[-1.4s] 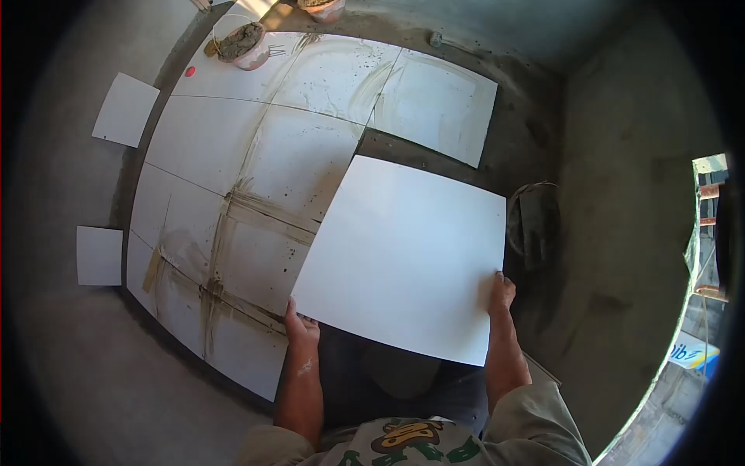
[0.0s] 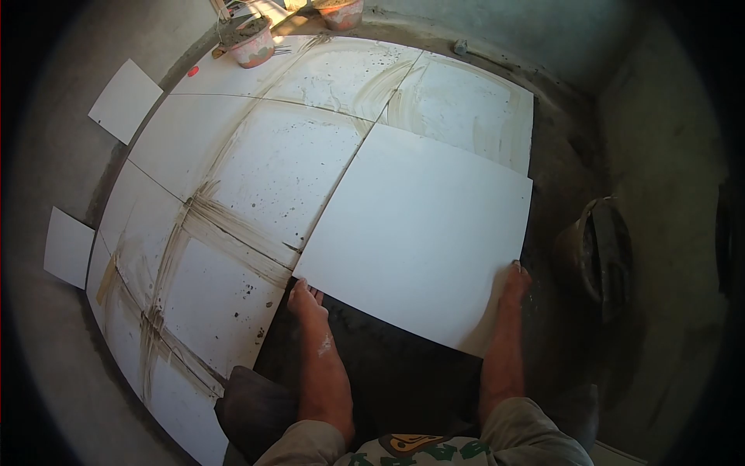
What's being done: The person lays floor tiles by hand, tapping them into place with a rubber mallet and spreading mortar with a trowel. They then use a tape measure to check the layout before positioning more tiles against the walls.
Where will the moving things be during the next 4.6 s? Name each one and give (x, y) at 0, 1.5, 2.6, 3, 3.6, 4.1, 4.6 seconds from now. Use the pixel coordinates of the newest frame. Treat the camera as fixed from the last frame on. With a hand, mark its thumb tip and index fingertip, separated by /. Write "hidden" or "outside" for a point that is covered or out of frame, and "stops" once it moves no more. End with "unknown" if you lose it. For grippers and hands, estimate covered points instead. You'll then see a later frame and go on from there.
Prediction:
left hand: (302, 280)/(305, 279) (302, 276)/(306, 277) (297, 273)/(303, 276) (304, 253)/(300, 249) (363, 266)/(342, 253) (382, 263)/(350, 240) (410, 265)/(384, 229)
right hand: (516, 262)/(510, 267) (512, 263)/(504, 272) (506, 259)/(507, 271) (478, 209)/(482, 212) (420, 208)/(433, 193) (405, 225)/(417, 203) (541, 245)/(551, 233)

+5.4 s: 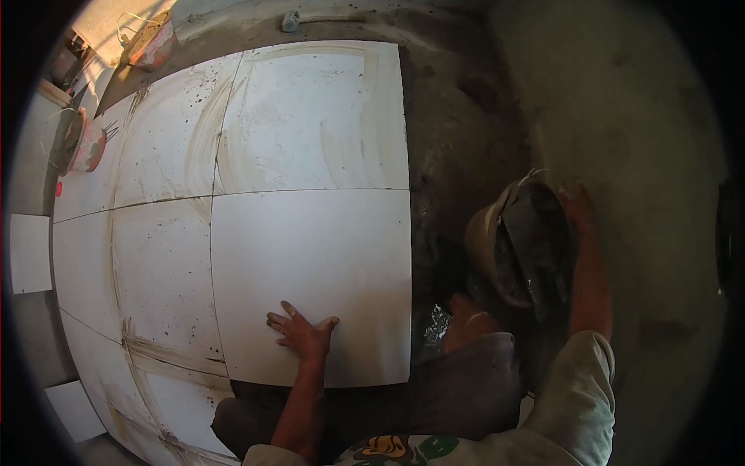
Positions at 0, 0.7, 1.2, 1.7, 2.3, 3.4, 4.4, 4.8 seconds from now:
mortar-stained bucket holding trowels: (520, 245) (535, 236) (543, 232) (542, 211) (540, 151) hidden hidden hidden
rubber mallet with wooden handle: (309, 20) (309, 20) (309, 20) (309, 20) (309, 20) (309, 20) outside hidden
left hand: (333, 322)/(282, 304) (318, 306)/(280, 290) (228, 383)/(212, 382) (379, 365)/(331, 360) (455, 326)/(389, 336) (432, 28)/(422, 52) outside/(328, 80) unknown
right hand: (561, 191)/(578, 183) (592, 203)/(600, 217) (591, 189)/(597, 206) (600, 186)/(602, 201) (591, 137)/(598, 151) (388, 11)/(389, 12) outside (702, 183)/(695, 192)

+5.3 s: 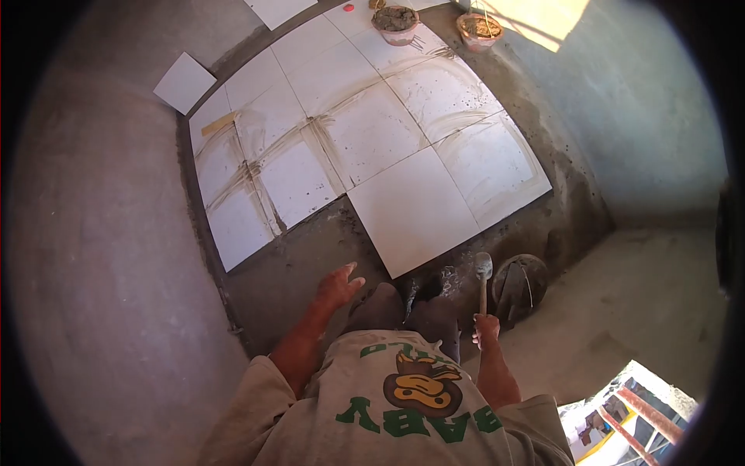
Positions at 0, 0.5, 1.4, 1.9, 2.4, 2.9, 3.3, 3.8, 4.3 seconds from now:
rubber mallet with wooden handle: (483, 283) (484, 285) (345, 303) (349, 329) (376, 346) (341, 320) (311, 283) stops
left hand: (362, 281)/(352, 264) (351, 287)/(347, 263) (271, 258)/(271, 247) (291, 304)/(289, 292) (291, 298)/(288, 288) (269, 240)/(268, 233) (257, 246)/(256, 240) (262, 222)/(260, 221) (270, 224)/(270, 223)
right hand: (477, 316)/(477, 321) (476, 319)/(478, 324) (334, 334)/(337, 341) (334, 357)/(343, 364) (367, 368)/(368, 378) (340, 348)/(341, 359) (319, 323)/(330, 334) stops

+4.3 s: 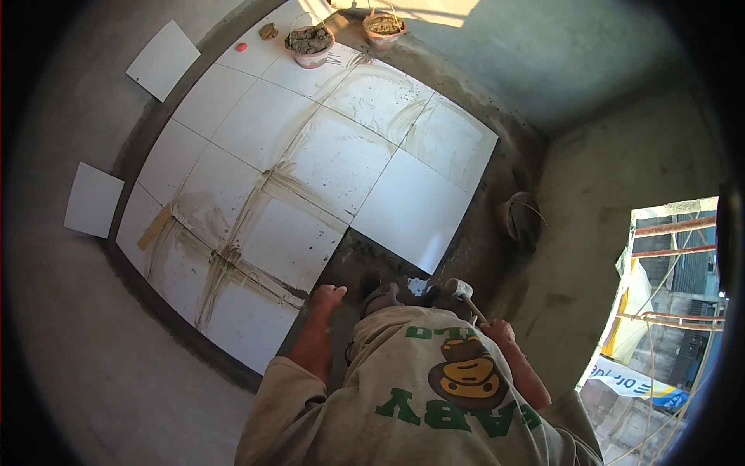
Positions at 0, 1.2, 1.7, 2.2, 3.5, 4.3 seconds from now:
left hand: (344, 289)/(333, 290) (334, 297)/(328, 303) (335, 291)/(328, 295) (334, 292)/(329, 298) (335, 288)/(334, 298) (350, 276)/(345, 285)

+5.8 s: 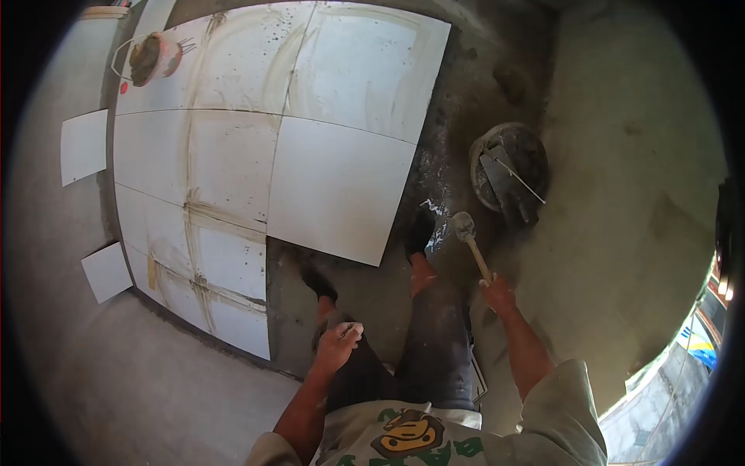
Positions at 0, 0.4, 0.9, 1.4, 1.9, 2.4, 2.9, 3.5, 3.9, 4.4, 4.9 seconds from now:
rubber mallet with wooden handle: (473, 245) (479, 241) (488, 233) stops
left hand: (356, 328)/(358, 328) (354, 309)/(355, 315) (350, 297)/(353, 302) (339, 279)/(340, 281) (327, 285)/(333, 285) (310, 287)/(319, 285) (302, 287)/(310, 284) (320, 285)/(327, 283) (341, 264)/(345, 263) (364, 262)/(367, 264) (367, 261)/(371, 263)
right hand: (483, 281)/(495, 280) (492, 261)/(500, 260) (502, 256)/(508, 253) (472, 255)/(479, 243) (402, 300)/(407, 288) (377, 331)/(382, 316) (373, 331)/(381, 317) (378, 330)/(387, 316) (388, 329)/(395, 316) (398, 328)/(400, 317) (397, 327)/(399, 316)

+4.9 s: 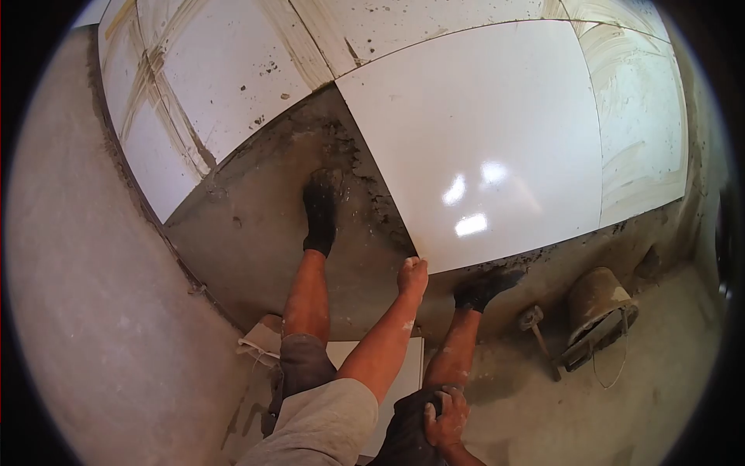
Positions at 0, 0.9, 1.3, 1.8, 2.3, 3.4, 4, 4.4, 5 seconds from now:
large clean white floor tile: (483, 140) (483, 144) (481, 150) (475, 143) (478, 147) (378, 312) (486, 157) (498, 144) (495, 142)
left hand: (424, 259)/(422, 262) (419, 250)/(424, 261) (414, 254)/(418, 260) (408, 264)/(407, 269) (407, 280)/(412, 298) (130, 280)/(145, 291) (334, 73)/(312, 95) (368, 69)/(345, 83) (366, 69)/(348, 77)

